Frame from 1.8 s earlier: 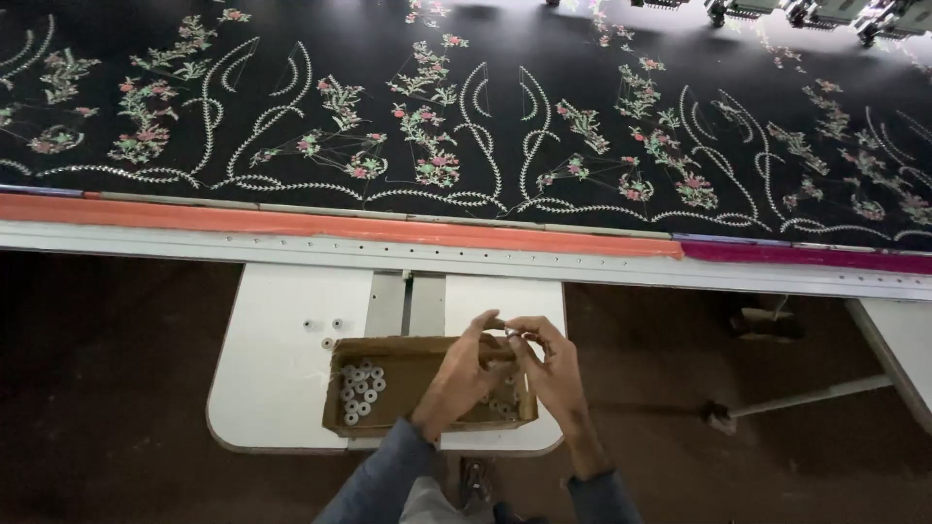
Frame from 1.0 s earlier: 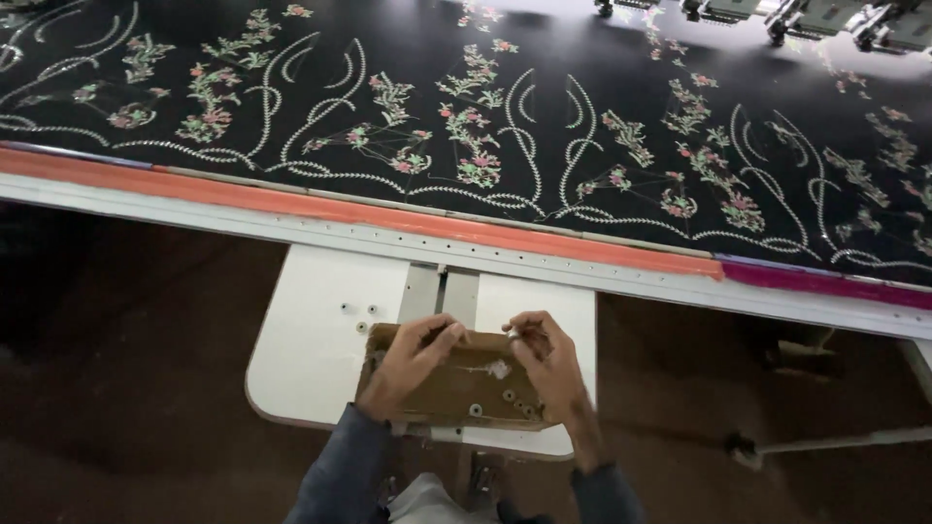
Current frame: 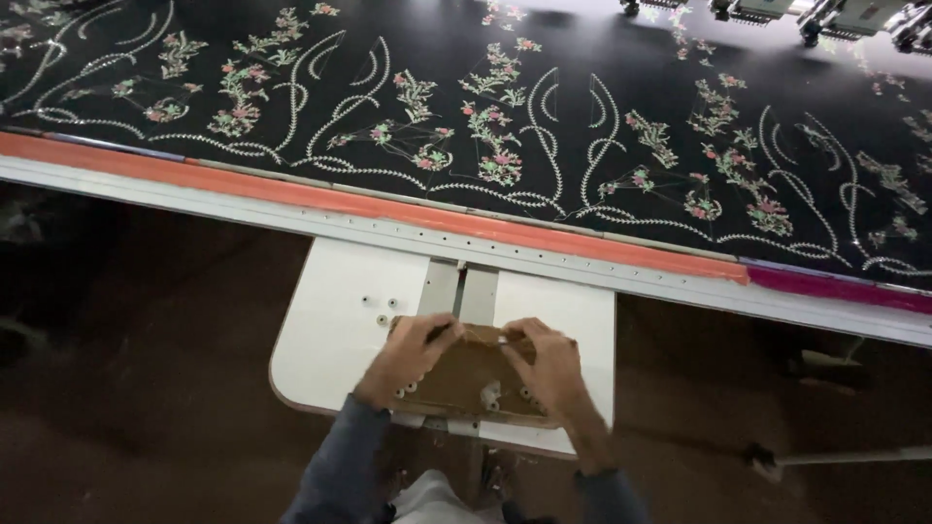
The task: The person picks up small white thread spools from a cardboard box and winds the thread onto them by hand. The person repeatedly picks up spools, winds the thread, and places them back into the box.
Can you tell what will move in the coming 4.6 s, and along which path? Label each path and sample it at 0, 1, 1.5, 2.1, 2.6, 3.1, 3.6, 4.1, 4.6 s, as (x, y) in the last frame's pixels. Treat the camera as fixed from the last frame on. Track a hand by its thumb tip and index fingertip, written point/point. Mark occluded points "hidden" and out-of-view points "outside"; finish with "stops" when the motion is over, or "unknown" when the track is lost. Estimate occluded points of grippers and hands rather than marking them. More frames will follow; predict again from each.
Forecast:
tangle of white thread: (491, 393) (491, 393) (518, 369) (552, 339) (559, 352) (533, 354) (535, 348) (532, 354) (528, 354)
left hand: (466, 324)/(463, 335) (360, 339)/(361, 349) (379, 318)/(383, 304) (507, 398)/(516, 380) (518, 391)/(514, 387) (523, 369)/(526, 347) (511, 352)/(511, 344) stops
right hand: (503, 350)/(504, 338) (497, 362)/(491, 352) (509, 387)/(505, 382) (559, 340)/(550, 330) (573, 351)/(551, 341) (524, 345)/(513, 340) (520, 355)/(516, 338) (518, 357)/(511, 340) (522, 353)/(510, 345)

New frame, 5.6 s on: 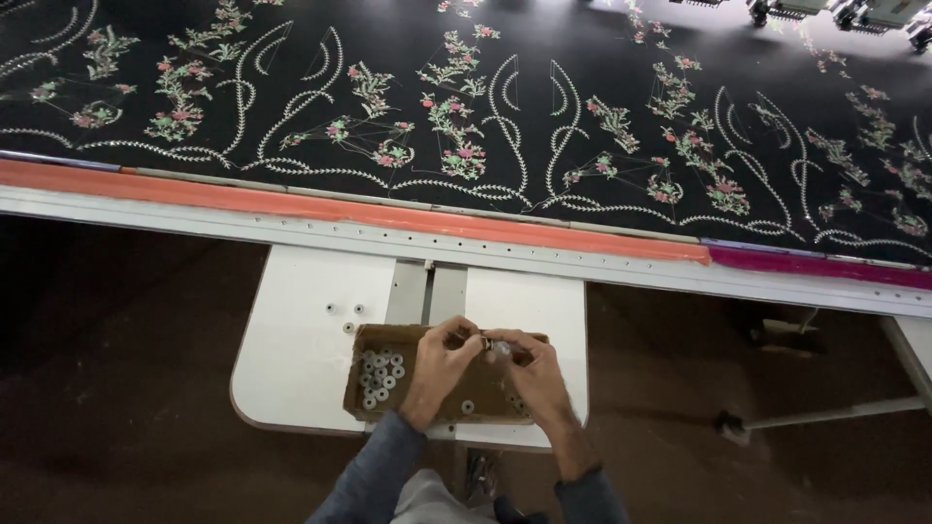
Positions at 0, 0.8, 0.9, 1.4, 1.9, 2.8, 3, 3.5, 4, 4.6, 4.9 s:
tangle of white thread: (501, 351) (503, 364) (503, 364) (511, 365) (519, 365) (523, 364) (522, 366) hidden hidden (425, 351) (431, 354)
small thread bobbin: (485, 342) (497, 346) (499, 346) (500, 343) (511, 344) (519, 340) (517, 345) (481, 355) (419, 356) (381, 351) (395, 356)
left hand: (480, 340)/(480, 340) (461, 320)/(465, 332) (461, 321)/(465, 328) (494, 341)/(495, 336) (502, 347)/(505, 346) (490, 342)/(490, 342) (489, 336)/(493, 340) (473, 330)/(478, 341) (412, 324)/(420, 333) (377, 324)/(387, 337) (370, 322)/(378, 336)
right hand: (483, 354)/(483, 335) (501, 343)/(489, 346) (503, 343)/(491, 348) (504, 342)/(495, 347) (509, 342)/(510, 351) (522, 337)/(518, 347) (519, 350)/(509, 352) (485, 365)/(477, 357) (433, 361)/(427, 356) (385, 362)/(384, 348) (400, 360)/(400, 350)

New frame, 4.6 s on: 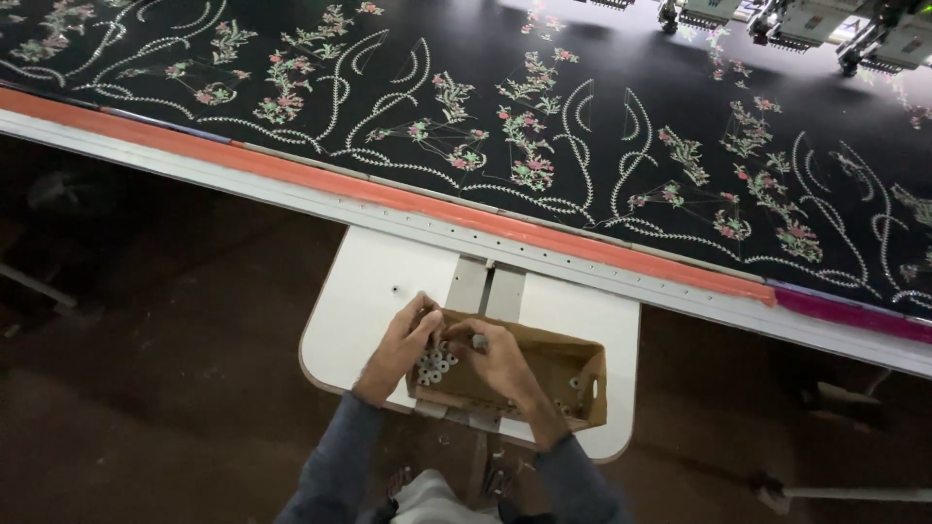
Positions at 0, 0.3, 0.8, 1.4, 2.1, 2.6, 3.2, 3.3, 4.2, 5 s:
tangle of white thread: (479, 342) (479, 348) hidden hidden (468, 337) hidden hidden hidden (478, 282) (413, 323)
small thread bobbin: (441, 333) (453, 341) (482, 331) (480, 336) (463, 333) (479, 329) (514, 331) (500, 330) (469, 358) (469, 358)
left hand: (438, 310)/(445, 324) (434, 306)/(439, 320) (470, 334)/(470, 328) (454, 328)/(457, 330) (437, 297)/(447, 315) (459, 309)/(466, 327) (357, 267)/(368, 281) (407, 282)/(419, 294) (488, 318)/(495, 315) (413, 338)/(410, 322)
right hand: (441, 346)/(440, 334) (453, 348)/(454, 339) (478, 338)/(477, 333) (474, 336)/(472, 336) (456, 329)/(458, 319) (482, 336)/(478, 330) (520, 337)/(522, 332) (490, 345)/(480, 328) (479, 319)/(480, 301) (519, 349)/(506, 336)

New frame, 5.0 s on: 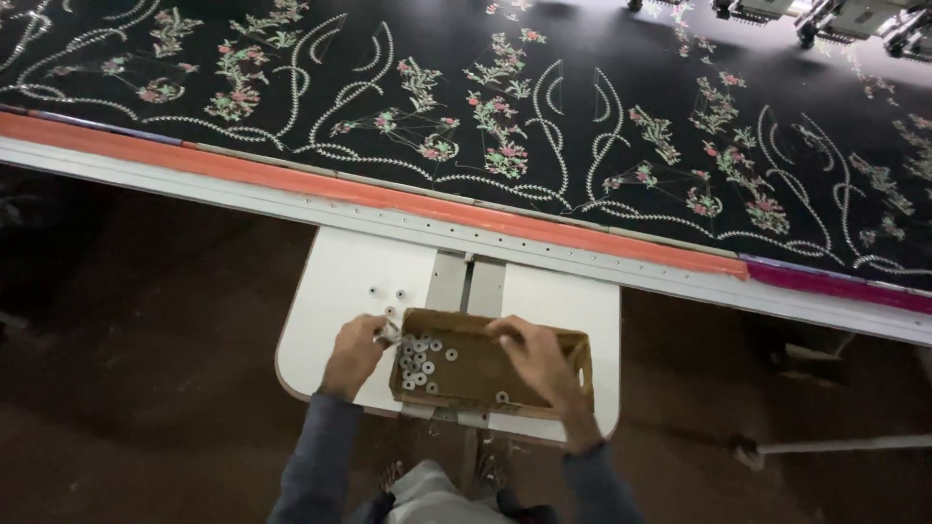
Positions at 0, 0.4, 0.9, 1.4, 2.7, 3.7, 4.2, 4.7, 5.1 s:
small thread bobbin: hidden hidden hidden (519, 329) (488, 332) (440, 348) stops
left hand: (393, 338)/(389, 321) (374, 319)/(383, 309) (432, 313)/(437, 298) (502, 366)/(527, 311) (483, 333)/(485, 323) (416, 337)/(419, 327) (458, 350)/(466, 340) (463, 353)/(467, 344) (479, 356)/(492, 324)
right hand: (501, 342)/(487, 330) (552, 367)/(544, 367) (542, 389)/(539, 388) (523, 346)/(516, 330) (492, 338)/(491, 328) (511, 351)/(502, 338) (559, 376)/(553, 367) (556, 370)/(553, 364) (510, 352)/(504, 340)

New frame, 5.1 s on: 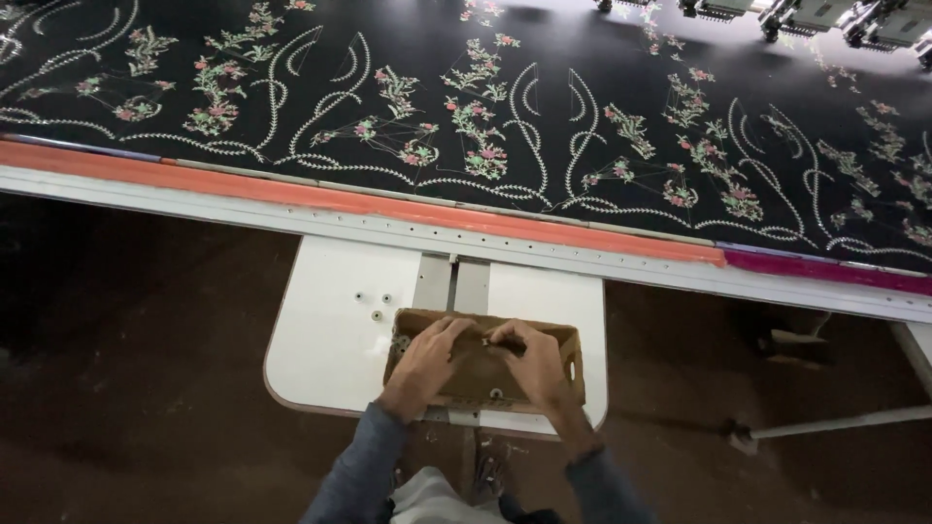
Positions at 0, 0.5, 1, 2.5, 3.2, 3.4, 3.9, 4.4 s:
small thread bobbin: (486, 341) (484, 339) (445, 338) hidden hidden hidden hidden hidden
left hand: (468, 355)/(479, 323) (468, 343)/(474, 323) (433, 334)/(438, 324) (459, 344)/(463, 338) (437, 341)/(442, 323) (451, 356)/(457, 340) (466, 361)/(466, 363) (460, 361)/(460, 353)
right hand: (498, 349)/(491, 337) (489, 342)/(489, 343) (454, 354)/(447, 341) (490, 350)/(488, 340) (510, 372)/(487, 347) (546, 389)/(536, 386) (552, 388)/(553, 392) (497, 356)/(493, 350)

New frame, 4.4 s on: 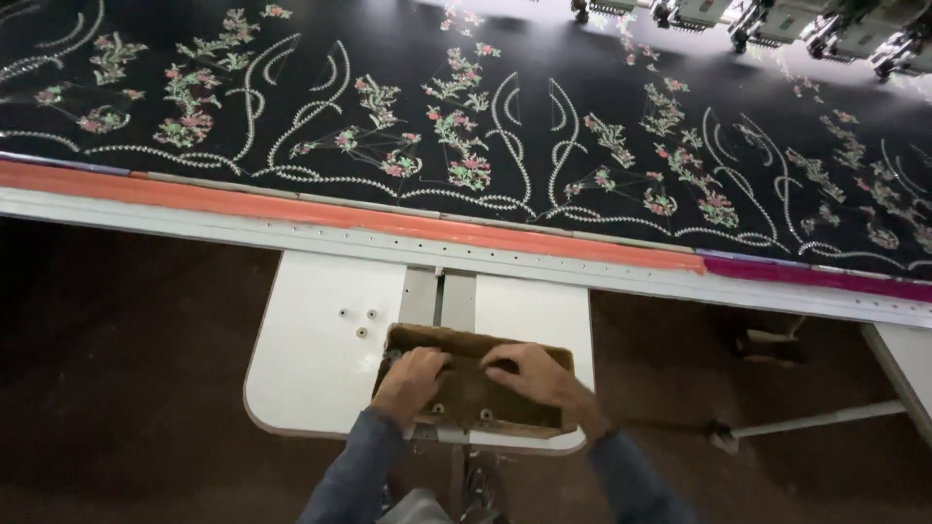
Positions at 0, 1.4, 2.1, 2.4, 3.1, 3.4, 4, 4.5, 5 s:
brown cardboard box: (475, 378) (475, 378) (475, 378) (475, 378) (475, 378) (475, 378) (475, 378) (522, 319) (522, 322)
small thread bobbin: (485, 365) (460, 359) (476, 319) stops
left hand: (446, 374)/(446, 365) (407, 374)/(427, 345) (401, 447)/(408, 417) (403, 468)/(412, 434) (414, 464)/(420, 435) (417, 459)/(425, 424) (435, 426)/(443, 396) (449, 358)/(446, 322) (425, 340)/(420, 285)
right hand: (484, 369)/(480, 362) (461, 368)/(454, 352) (460, 434)/(457, 419) (450, 459)/(451, 435) (433, 442)/(444, 410) (443, 437)/(441, 404) (501, 401)/(496, 386) (531, 335)/(526, 323) (511, 325)/(507, 317)

